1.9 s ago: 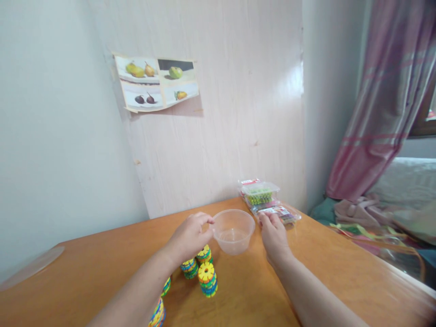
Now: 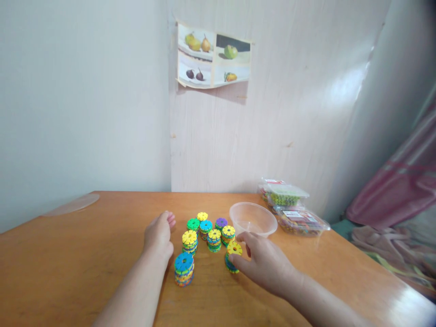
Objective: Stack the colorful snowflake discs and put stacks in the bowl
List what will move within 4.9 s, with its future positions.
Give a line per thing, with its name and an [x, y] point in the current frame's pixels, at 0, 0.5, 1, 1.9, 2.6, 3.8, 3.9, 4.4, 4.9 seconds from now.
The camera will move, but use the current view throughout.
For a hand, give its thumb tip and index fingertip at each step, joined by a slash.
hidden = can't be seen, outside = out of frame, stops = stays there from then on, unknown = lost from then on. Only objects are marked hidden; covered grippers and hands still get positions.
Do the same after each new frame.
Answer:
yellow snowflake disc: [234, 248] [243, 226] [241, 223] hidden [239, 232] hidden hidden hidden hidden
orange snowflake disc: hidden [234, 252] [234, 252] [234, 251] [244, 220] hidden hidden hidden hidden
green snowflake disc: hidden hidden hidden hidden [233, 251] [233, 250] [232, 243] [243, 222] [241, 231]
right hand: [237, 256]/[238, 246] [243, 233]/[243, 226] [246, 231]/[243, 223] [238, 263]/[234, 243] [247, 229]/[245, 221] [237, 263]/[233, 246] [237, 252]/[232, 237] [247, 229]/[246, 225] [248, 220]/[248, 222]

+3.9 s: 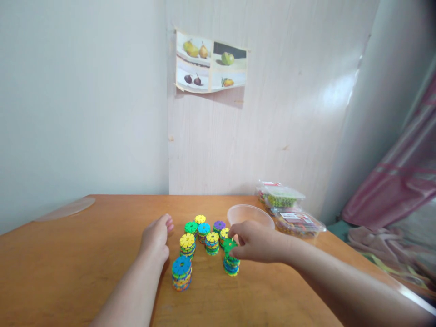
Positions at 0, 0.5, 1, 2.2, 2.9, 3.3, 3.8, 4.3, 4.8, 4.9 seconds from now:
green snowflake disc: [230, 245] [240, 225] [239, 233] hidden hidden hidden hidden hidden hidden hidden
green snowflake disc: [231, 258] [231, 258] [231, 258] [242, 225] hidden hidden hidden hidden hidden hidden
blue snowflake disc: hidden hidden hidden [231, 255] [231, 255] [232, 255] [243, 218] [240, 231] hidden hidden
left hand: [169, 217]/[169, 218] [169, 217]/[169, 218] [170, 217]/[169, 218] [169, 217]/[170, 217] [170, 217]/[170, 218] [170, 217]/[170, 218] [170, 217]/[170, 218] [172, 217]/[172, 218] [174, 217]/[177, 222] [175, 217]/[178, 223]
right hand: [235, 254]/[230, 239] [245, 231]/[244, 227] [245, 222]/[246, 224] [244, 231]/[244, 225] [240, 254]/[238, 246] [238, 267]/[234, 252] [246, 226]/[246, 218] [244, 221]/[245, 223] [232, 261]/[234, 244] [232, 263]/[234, 247]

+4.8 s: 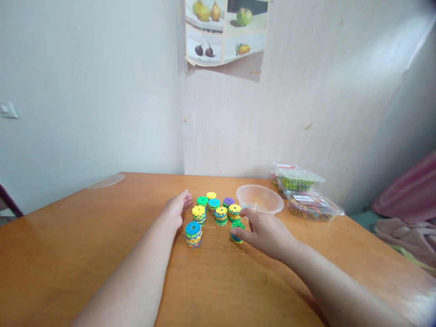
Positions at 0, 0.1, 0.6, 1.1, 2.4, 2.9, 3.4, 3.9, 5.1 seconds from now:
green snowflake disc: [238, 227] [237, 227] [238, 227] [237, 227] [247, 207] [245, 209] hidden hidden hidden
yellow snowflake disc: hidden hidden hidden hidden [237, 229] [237, 229] [237, 229] [238, 226] [244, 211]
left hand: [188, 192]/[190, 196] [188, 191]/[191, 197] [196, 193]/[198, 201] [198, 194]/[200, 199] [194, 190]/[198, 198] stops
right hand: [237, 230]/[240, 217] [237, 232]/[240, 220] [236, 234]/[240, 226] [240, 236]/[241, 230] [253, 207]/[249, 200] [253, 205]/[246, 202] [244, 228]/[240, 221] [243, 235]/[239, 223] [243, 228]/[243, 222]

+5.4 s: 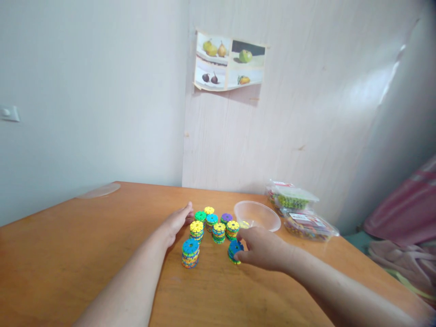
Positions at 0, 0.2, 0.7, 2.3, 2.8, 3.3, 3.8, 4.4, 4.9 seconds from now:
blue snowflake disc: [236, 246] [236, 239] [245, 217] hidden hidden hidden hidden hidden hidden
green snowflake disc: hidden [236, 249] [236, 249] [236, 249] [235, 247] [236, 233] [246, 218] [245, 221] [244, 224]
right hand: [240, 257]/[241, 250] [241, 249]/[239, 239] [248, 224]/[248, 217] [248, 213]/[247, 217] [241, 254]/[236, 241] [241, 239]/[240, 231] [249, 225]/[250, 222] [242, 233]/[242, 232] [242, 253]/[240, 246]

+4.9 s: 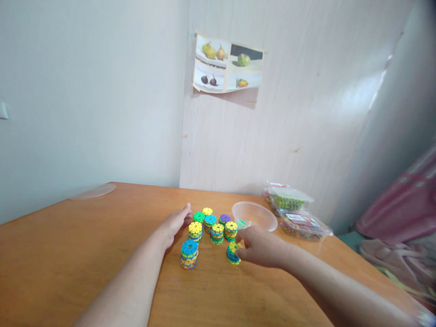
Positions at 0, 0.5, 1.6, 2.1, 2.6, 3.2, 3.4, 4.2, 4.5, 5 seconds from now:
yellow snowflake disc: [234, 247] [235, 247] [242, 222] [241, 225] [241, 225] [241, 225] hidden hidden hidden hidden
green snowflake disc: hidden hidden [234, 249] [234, 249] [234, 249] [234, 249] [239, 219] [241, 226] [241, 226] hidden
blue snowflake disc: hidden hidden hidden hidden hidden hidden [234, 250] [234, 250] [234, 250] [240, 224]
right hand: [240, 253]/[238, 246] [238, 258]/[239, 249] [244, 219]/[238, 214] [244, 220]/[238, 214] [243, 242]/[240, 236] [241, 258]/[237, 248] [243, 230]/[242, 223] [248, 223]/[248, 224] [241, 259]/[238, 247] [245, 234]/[244, 225]

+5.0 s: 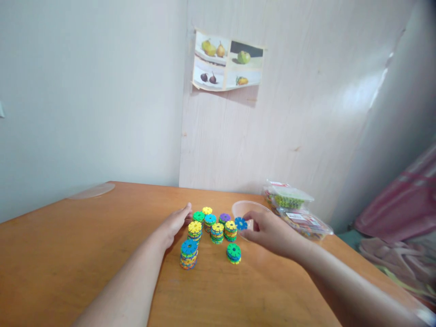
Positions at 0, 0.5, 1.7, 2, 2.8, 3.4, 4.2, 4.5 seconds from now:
green snowflake disc: [234, 251] [234, 251] [234, 251] [233, 251] [246, 216] [241, 222] stops
blue snowflake disc: hidden hidden hidden hidden [234, 252] [234, 252] [246, 210] [245, 212]
right hand: [245, 234]/[244, 225] [244, 225]/[247, 218] [245, 251]/[242, 245] [238, 261]/[236, 247] [250, 223]/[249, 216] [243, 245]/[244, 245] [247, 219]/[247, 213] [246, 218]/[246, 215]

